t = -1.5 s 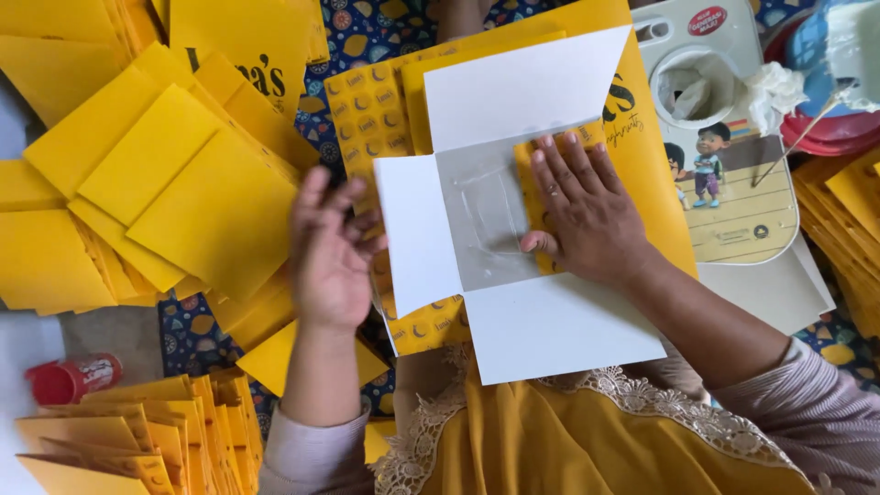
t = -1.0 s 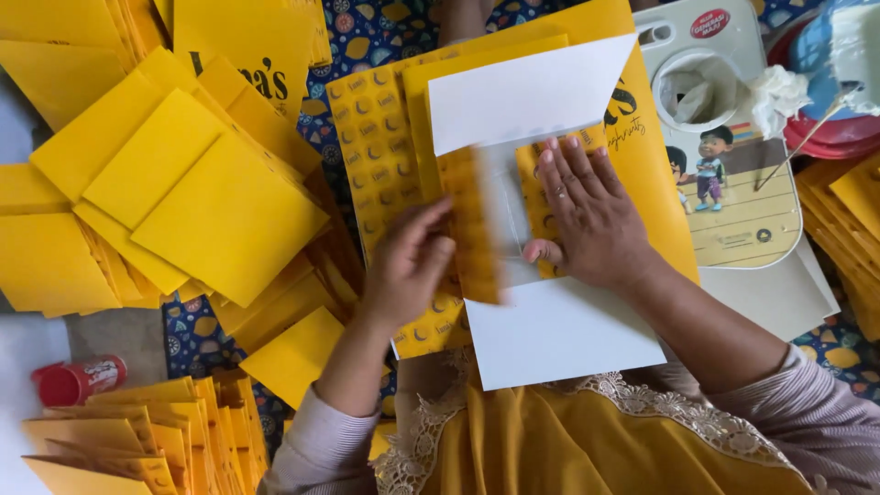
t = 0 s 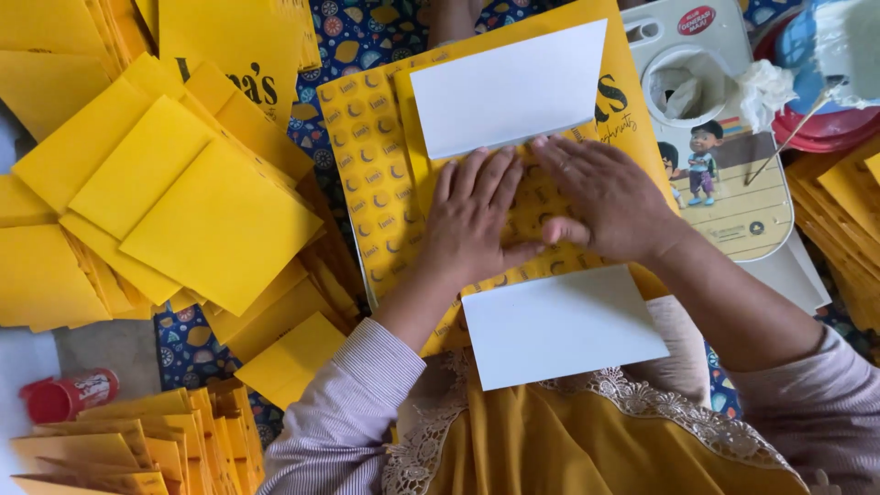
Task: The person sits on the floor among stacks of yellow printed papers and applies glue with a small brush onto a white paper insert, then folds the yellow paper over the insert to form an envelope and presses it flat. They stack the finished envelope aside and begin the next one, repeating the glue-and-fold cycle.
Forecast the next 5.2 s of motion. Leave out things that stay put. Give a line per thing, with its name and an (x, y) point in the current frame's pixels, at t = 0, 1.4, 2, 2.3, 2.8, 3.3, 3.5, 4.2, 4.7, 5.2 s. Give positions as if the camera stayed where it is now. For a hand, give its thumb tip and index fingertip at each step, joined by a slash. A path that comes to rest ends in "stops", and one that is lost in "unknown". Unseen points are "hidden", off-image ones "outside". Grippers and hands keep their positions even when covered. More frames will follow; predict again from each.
small glue brush: (789, 138) (836, 120) outside outside outside outside (874, 61) (621, 94) (604, 29) (608, 67)
left hand: (549, 247)/(524, 161) (548, 243)/(529, 160) (555, 201)/(529, 156) (554, 205)/(537, 154) (568, 210)/(538, 156) (575, 214)/(538, 153) (579, 212)/(544, 150) stops
right hand: (538, 247)/(539, 140) (809, 129)/(826, 144) outside outside outside outside (868, 79)/(865, 74) (638, 103)/(633, 98) (628, 32)/(620, 27) (632, 68)/(626, 67)

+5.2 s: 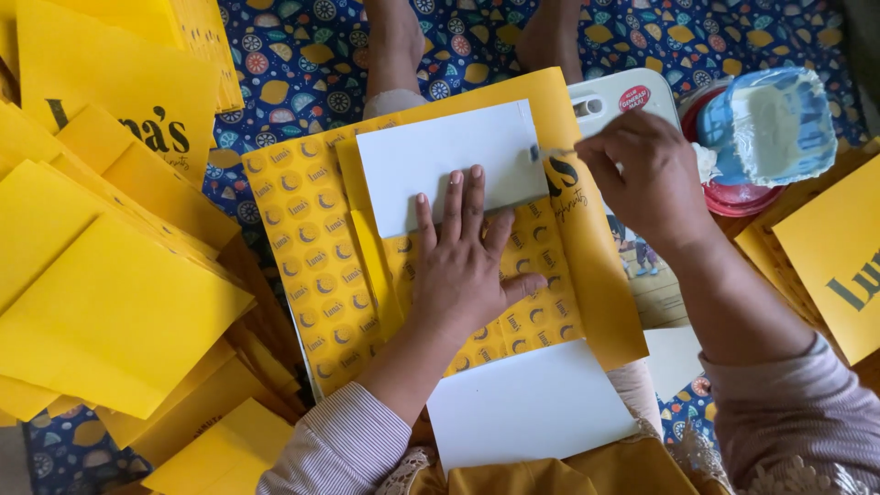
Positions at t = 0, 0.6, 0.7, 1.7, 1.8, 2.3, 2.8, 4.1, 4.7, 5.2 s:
small glue brush: (577, 151) (573, 115) (567, 106) (395, 129) (391, 131) (404, 210) (398, 212) (398, 129) (553, 101) (508, 113)
right hand: (589, 146)/(585, 145) (587, 113)/(581, 109) (580, 103)/(576, 100) (402, 120)/(397, 121) (397, 122)/(394, 124) (414, 209)/(403, 203) (412, 210)/(399, 205) (402, 111)/(397, 114) (571, 81)/(562, 82) (528, 101)/(519, 100)

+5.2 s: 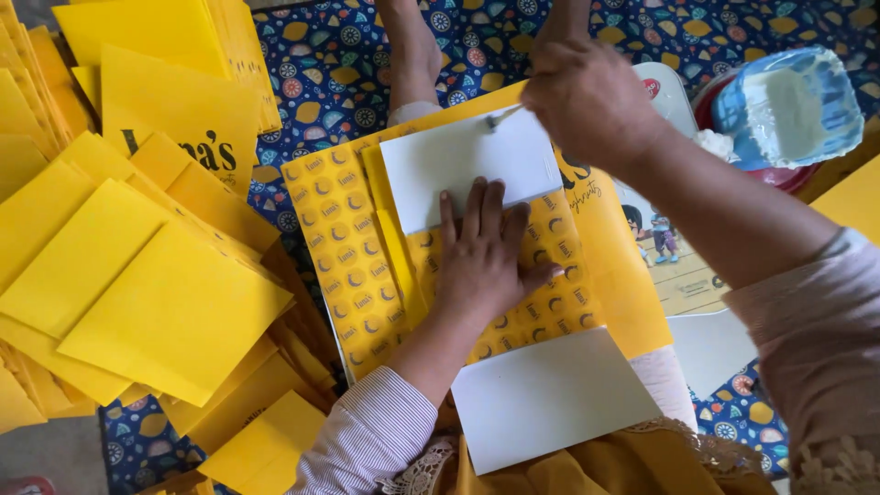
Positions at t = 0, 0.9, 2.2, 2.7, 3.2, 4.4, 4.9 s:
small glue brush: (524, 106) (583, 163) (597, 175) (589, 163) (574, 94) (592, 149) (676, 140)
right hand: (542, 93)/(533, 93) (593, 140)/(589, 146) (597, 162)/(618, 180) (590, 146)/(610, 167) (584, 91)/(579, 88) (601, 143)/(594, 137) (671, 155)/(683, 132)

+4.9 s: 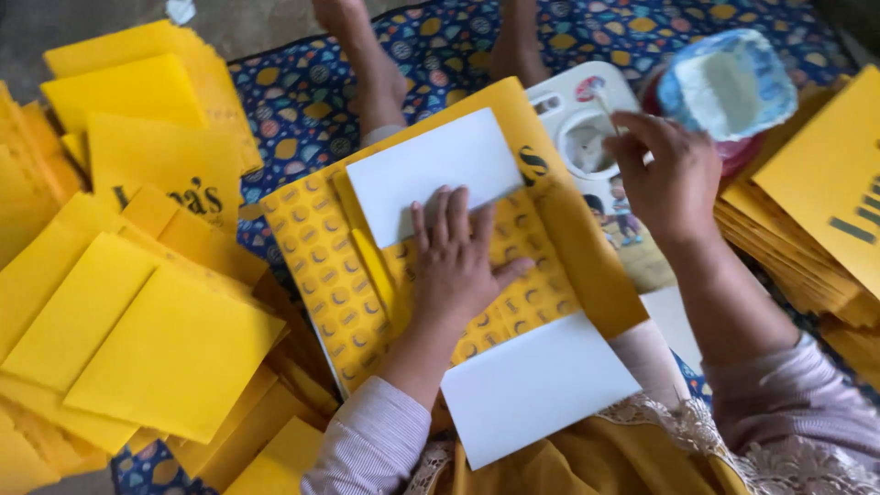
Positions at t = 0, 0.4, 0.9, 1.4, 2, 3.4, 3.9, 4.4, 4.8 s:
yellow paper bag with white flaps: (481, 279) (479, 277) (479, 278) (483, 277) (466, 274) (465, 269) stops
small glue brush: (613, 124) (708, 152) (700, 152) (704, 155) (681, 173) stops
left hand: (531, 258)/(486, 207) (531, 255)/(488, 208) (526, 250)/(492, 209) (521, 247)/(490, 212) (510, 311)/(491, 263) (448, 253)/(433, 198) (452, 249)/(400, 204) (430, 260)/(371, 223) (430, 260)/(370, 223)
right hand: (618, 138)/(623, 115) (693, 171)/(734, 151) (683, 168)/(716, 158) (686, 170)/(726, 165) (513, 111)/(451, 151) (419, 304)/(410, 197) (471, 281)/(466, 179) (435, 266)/(442, 175) (443, 293)/(442, 186)

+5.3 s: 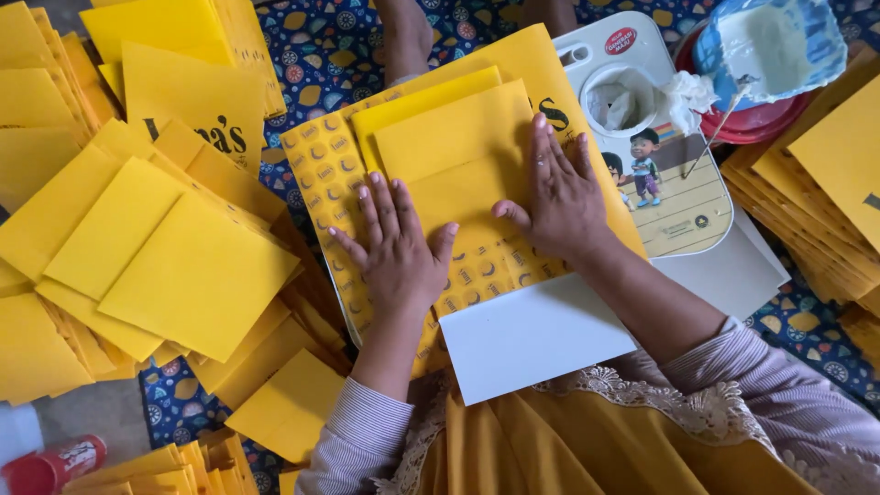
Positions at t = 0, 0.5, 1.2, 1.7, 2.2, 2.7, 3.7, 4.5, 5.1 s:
yellow paper bag with white flaps: (481, 226) (479, 222) (496, 225) (461, 233) (467, 142) (484, 148) (475, 151) (455, 154) (465, 148)
small glue brush: (714, 133) (714, 133) (714, 133) (714, 133) (714, 133) (714, 133) (737, 129) (841, 62) (805, 52)
left hand: (449, 220)/(393, 182) (446, 219)/(391, 180) (416, 238)/(381, 178) (326, 264)/(331, 216) (435, 173)/(399, 127) (491, 216)/(482, 182) (492, 215)/(488, 181) (503, 236)/(498, 193) (527, 244)/(502, 194)
right hand: (490, 215)/(534, 122) (502, 201)/(533, 120) (616, 189)/(613, 100) (668, 154)/(557, 86) (581, 102)/(585, 31) (582, 256)/(577, 226) (706, 150)/(712, 152) (846, 70)/(849, 68) (802, 50)/(798, 42)

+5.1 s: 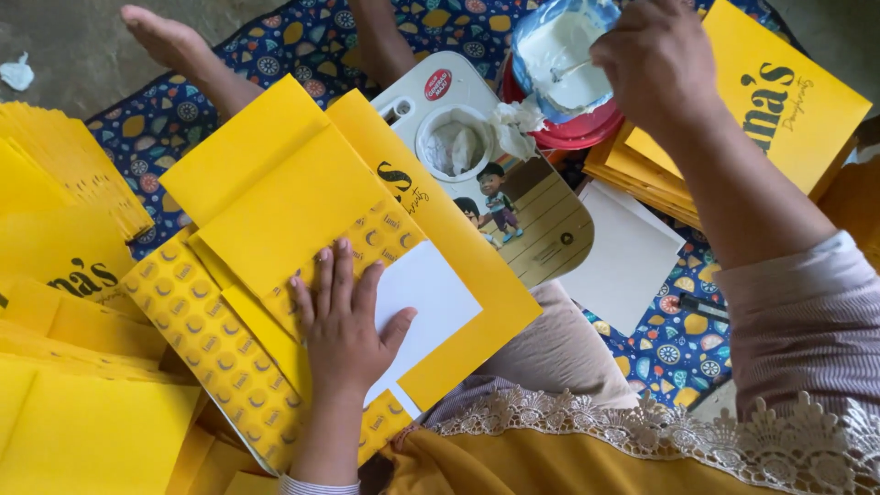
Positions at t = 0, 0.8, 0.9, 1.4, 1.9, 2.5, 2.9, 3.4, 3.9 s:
yellow paper bag with white flaps: (319, 234) (322, 243) (321, 245) (320, 237) (316, 241) (322, 251) (320, 277) (323, 286) (321, 287)
small glue brush: (598, 59) (581, 90) (573, 98) (442, 270) (419, 293) (469, 350) (419, 386) (317, 455) (269, 438)
left hand: (414, 307)/(375, 264) (417, 308)/(379, 264) (417, 308)/(380, 264) (412, 308)/(381, 267) (412, 310)/(379, 267) (396, 304)/(379, 274) (326, 308)/(339, 273) (313, 301)/(315, 268) (304, 296)/(306, 265)
right hand: (602, 50)/(595, 45) (608, 68)/(606, 71) (601, 74)/(600, 78) (494, 240)/(491, 239) (477, 253)/(473, 254) (524, 309)/(519, 310) (483, 340)/(478, 342) (401, 394)/(393, 395) (354, 365)/(350, 369)

